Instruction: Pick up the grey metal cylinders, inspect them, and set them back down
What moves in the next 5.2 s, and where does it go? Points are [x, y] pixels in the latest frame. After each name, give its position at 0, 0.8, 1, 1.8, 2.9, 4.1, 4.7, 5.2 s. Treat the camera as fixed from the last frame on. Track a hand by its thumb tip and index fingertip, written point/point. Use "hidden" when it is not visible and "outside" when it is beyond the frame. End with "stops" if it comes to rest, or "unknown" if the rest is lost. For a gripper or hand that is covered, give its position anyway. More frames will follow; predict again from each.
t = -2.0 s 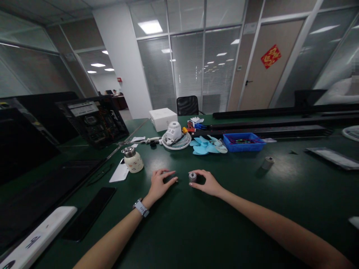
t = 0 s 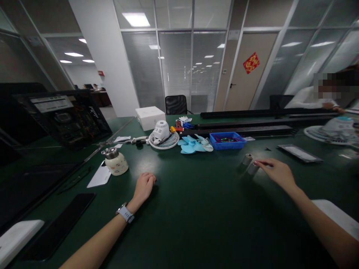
grey metal cylinder: [247, 160] [247, 160] [247, 160] [179, 178] [182, 177] hidden [249, 160] [249, 160]
tiny metal gear: hidden hidden hidden hidden [174, 169] [164, 180] [164, 180] [190, 161]
left hand: [153, 177]/[154, 185] [153, 177]/[154, 185] [153, 177]/[154, 185] [163, 173]/[166, 171] [172, 170]/[172, 169] [155, 174]/[158, 180] [157, 170]/[156, 180] [158, 171]/[157, 181]
right hand: [257, 162]/[256, 163] [252, 156]/[257, 154] [243, 157]/[249, 152] [180, 187]/[180, 168] [180, 184]/[180, 174] unknown

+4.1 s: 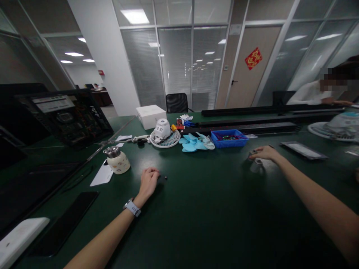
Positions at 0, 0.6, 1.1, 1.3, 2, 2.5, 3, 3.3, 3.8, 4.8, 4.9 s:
grey metal cylinder: [256, 166] [256, 166] [256, 166] [256, 166] [256, 166] [257, 165] [187, 175] [184, 177] [183, 177] [258, 164] [259, 164]
tiny metal gear: [165, 178] [165, 178] [191, 159] [241, 141] [255, 150] hidden hidden hidden hidden hidden hidden
left hand: [157, 173]/[161, 178] [159, 169]/[159, 179] [160, 169]/[159, 179] [159, 169]/[159, 179] [159, 169]/[160, 177] [160, 169]/[160, 177] [172, 176]/[174, 172] [184, 176]/[185, 171] [171, 178]/[171, 174] [151, 169]/[155, 168] [151, 169]/[155, 168]

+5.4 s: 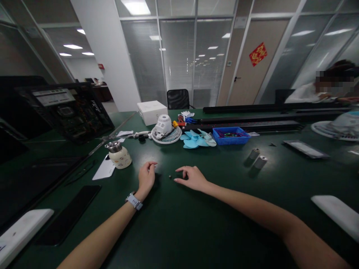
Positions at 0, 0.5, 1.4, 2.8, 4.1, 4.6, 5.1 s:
grey metal cylinder: [254, 154] [254, 154] [254, 154] [185, 171] [252, 151] [249, 157] [249, 157]
tiny metal gear: [170, 176] [227, 152] hidden hidden hidden hidden hidden
tiny metal gear: hidden hidden hidden hidden [167, 172] [167, 172] [186, 158]
left hand: [153, 164]/[157, 164] [155, 164]/[159, 164] [155, 165]/[159, 164] [184, 163]/[184, 163] [162, 163]/[166, 166] [158, 162]/[160, 162] [158, 162]/[159, 163]
right hand: [177, 180]/[177, 173] [228, 155]/[226, 154] [260, 152]/[266, 150] [181, 174]/[182, 168] [242, 150]/[248, 150] [193, 167]/[193, 160] [190, 159]/[189, 157]

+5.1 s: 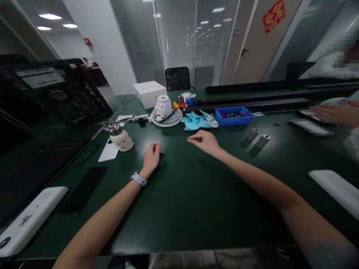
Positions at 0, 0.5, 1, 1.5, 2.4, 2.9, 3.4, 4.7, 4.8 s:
grey metal cylinder: [263, 141] [263, 141] [263, 141] [216, 146] [185, 153] [201, 149] [265, 142] stops
tiny metal gear: hidden hidden hidden hidden [169, 154] [169, 156] [169, 156] [268, 136] [268, 135]
tiny metal gear: [187, 139] [255, 127] hidden hidden hidden hidden hidden hidden hidden
left hand: [160, 144]/[161, 145] [161, 145]/[161, 146] [161, 145]/[161, 146] [171, 148]/[169, 145] [169, 153]/[169, 151] [155, 150]/[161, 152] [156, 152]/[158, 157] stops
right hand: [191, 140]/[190, 138] [257, 128]/[259, 127] [256, 133]/[263, 129] [215, 151]/[216, 143] [184, 159]/[184, 151] [200, 152]/[200, 145] [260, 140]/[270, 137] [269, 136]/[269, 135] [269, 136]/[269, 136]

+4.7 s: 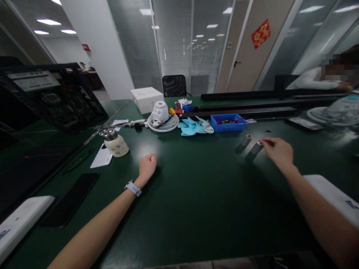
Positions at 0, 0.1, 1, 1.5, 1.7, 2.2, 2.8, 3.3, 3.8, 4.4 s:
grey metal cylinder: [246, 141] [246, 141] [246, 141] [206, 148] [187, 155] [186, 154] [186, 155] [211, 138] [258, 138] [259, 139]
left hand: [153, 158]/[153, 164] [154, 157]/[154, 164] [154, 158]/[154, 164] [154, 157]/[154, 164] [155, 157]/[157, 163] [188, 151]/[186, 150] [167, 158]/[166, 157] [158, 151]/[159, 161] stops
right hand: [261, 141]/[261, 141] [261, 142]/[261, 142] [249, 138]/[258, 134] [207, 147]/[208, 143] [186, 157]/[184, 151] [184, 161]/[183, 151] [185, 161]/[183, 151] [210, 139]/[211, 135] [255, 135]/[258, 135] [167, 160]/[167, 156]

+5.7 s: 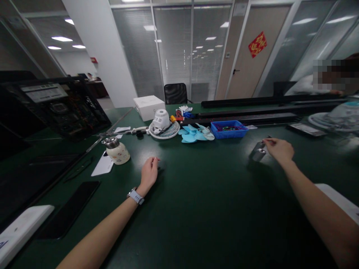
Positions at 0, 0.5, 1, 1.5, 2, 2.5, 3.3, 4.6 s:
grey metal cylinder: [259, 155] [264, 154] [196, 172] [176, 198] [178, 190] [187, 168] [189, 167] [267, 154]
left hand: [156, 158]/[160, 161] [158, 158]/[160, 161] [163, 162]/[163, 163] [183, 186]/[181, 183] [175, 176]/[177, 170] [177, 167]/[178, 161] [175, 165]/[175, 162] [162, 160]/[165, 160]
right hand: [264, 141]/[266, 141] [254, 152]/[264, 152] [198, 160]/[197, 160] [179, 213]/[177, 184] [180, 198]/[174, 187] [188, 170]/[184, 167] [187, 174]/[186, 165] [260, 152]/[269, 148]

